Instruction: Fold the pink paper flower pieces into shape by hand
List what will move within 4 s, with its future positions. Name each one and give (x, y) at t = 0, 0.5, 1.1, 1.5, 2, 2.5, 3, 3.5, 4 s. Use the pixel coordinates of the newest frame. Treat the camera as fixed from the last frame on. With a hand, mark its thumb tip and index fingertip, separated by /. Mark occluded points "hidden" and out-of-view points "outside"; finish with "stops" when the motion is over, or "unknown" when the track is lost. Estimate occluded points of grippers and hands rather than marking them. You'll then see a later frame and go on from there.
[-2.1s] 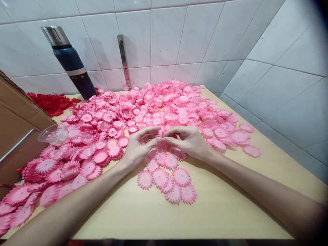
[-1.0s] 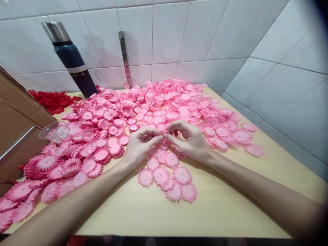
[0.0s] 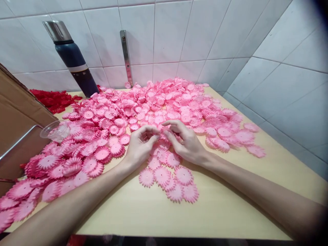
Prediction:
left hand: (161, 135)/(160, 134) (159, 134)/(158, 134) (162, 134)/(165, 129) (168, 143)/(165, 130) (167, 141)/(165, 133) (168, 141)/(166, 134) (167, 141)/(166, 134) (167, 140)/(166, 133) (157, 134)/(158, 133)
right hand: (168, 130)/(166, 123) (181, 117)/(185, 114) (165, 137)/(165, 136) (168, 137)/(167, 136) (166, 140)/(165, 139) (167, 142)/(166, 142) (167, 143)/(167, 142) (168, 140)/(168, 144) (171, 133)/(171, 137)

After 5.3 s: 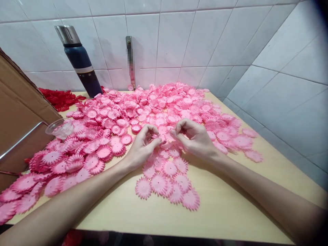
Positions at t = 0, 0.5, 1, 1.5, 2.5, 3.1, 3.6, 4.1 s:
left hand: (163, 138)/(159, 135) (164, 137)/(158, 134) (162, 136)/(157, 134) (163, 135)/(164, 130) (166, 139)/(165, 130) (164, 138)/(161, 136) (163, 137)/(163, 136) (161, 134)/(159, 137)
right hand: (172, 132)/(177, 133) (175, 131)/(175, 132) (186, 117)/(189, 117) (164, 140)/(166, 138) (168, 139)/(163, 138) (168, 137)/(165, 139) (170, 135)/(168, 138) (175, 129)/(173, 131)

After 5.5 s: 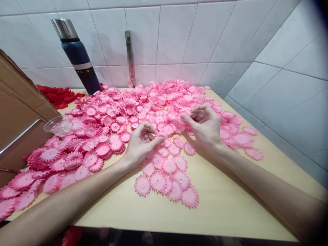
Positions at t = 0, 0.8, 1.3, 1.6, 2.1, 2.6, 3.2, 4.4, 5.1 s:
pink paper flower piece: (160, 135) (165, 131) (165, 129) (164, 130) (164, 133) (165, 131) (162, 136) (164, 132) (163, 132)
left hand: (165, 138)/(155, 133) (165, 136)/(164, 128) (162, 134)/(159, 127) (162, 134)/(159, 129) (167, 139)/(160, 133) (164, 135)/(158, 133) (163, 136)/(158, 135) (163, 135)/(161, 132) (163, 134)/(164, 129)
right hand: (180, 118)/(187, 116) (166, 138)/(166, 135) (171, 128)/(171, 129) (172, 130)/(172, 128) (168, 134)/(172, 131) (171, 128)/(177, 128) (184, 116)/(191, 118) (169, 126)/(169, 128) (165, 137)/(164, 136)

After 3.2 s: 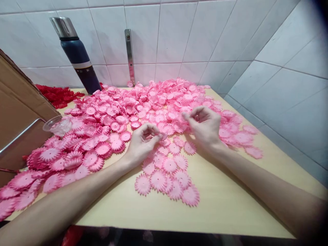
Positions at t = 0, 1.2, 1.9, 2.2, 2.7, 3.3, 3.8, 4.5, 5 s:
left hand: (163, 135)/(158, 134) (164, 134)/(161, 131) (163, 133)/(164, 129) (163, 135)/(160, 129) (160, 133)/(160, 130) (165, 135)/(159, 132) (164, 135)/(158, 131) (166, 134)/(166, 130) (167, 139)/(166, 130)
right hand: (184, 116)/(191, 118) (170, 126)/(169, 127) (165, 136)/(164, 136) (169, 131)/(168, 133) (172, 128)/(173, 129) (169, 134)/(169, 132) (178, 120)/(184, 122) (166, 136)/(167, 136) (167, 137)/(164, 137)

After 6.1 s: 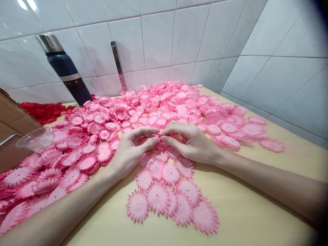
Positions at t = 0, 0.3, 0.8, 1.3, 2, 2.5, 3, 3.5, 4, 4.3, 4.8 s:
left hand: (160, 141)/(159, 132) (160, 139)/(159, 132) (161, 143)/(160, 136) (159, 141)/(156, 139) (159, 139)/(156, 139) (162, 140)/(158, 138) (160, 136)/(157, 138) (159, 137)/(156, 139) (162, 139)/(158, 137) (161, 139)/(158, 140) (155, 134)/(152, 137)
right hand: (163, 139)/(160, 140) (164, 139)/(159, 141) (163, 140)/(159, 142) (167, 138)/(165, 140) (166, 138)/(164, 141) (167, 139)/(163, 141) (166, 135)/(161, 137) (166, 135)/(162, 139) (167, 135)/(163, 137) (164, 139)/(161, 142) (165, 131)/(162, 135)

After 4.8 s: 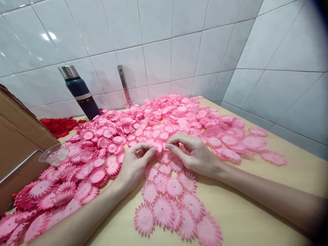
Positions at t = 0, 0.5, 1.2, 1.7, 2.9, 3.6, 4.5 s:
pink paper flower piece: (160, 148) (162, 152) (161, 149) (163, 152) (162, 149) (166, 142) (162, 150)
left hand: (159, 150)/(157, 151) (161, 152)/(159, 153) (161, 152)/(161, 151) (162, 152)/(159, 151) (159, 151)/(159, 149) (158, 149)/(156, 144) (163, 154)/(161, 147)
right hand: (168, 147)/(166, 151) (167, 149)/(165, 153) (167, 147)/(170, 146) (169, 148)/(167, 151) (168, 151)/(164, 147) (173, 138)/(175, 136) (165, 155)/(165, 157)

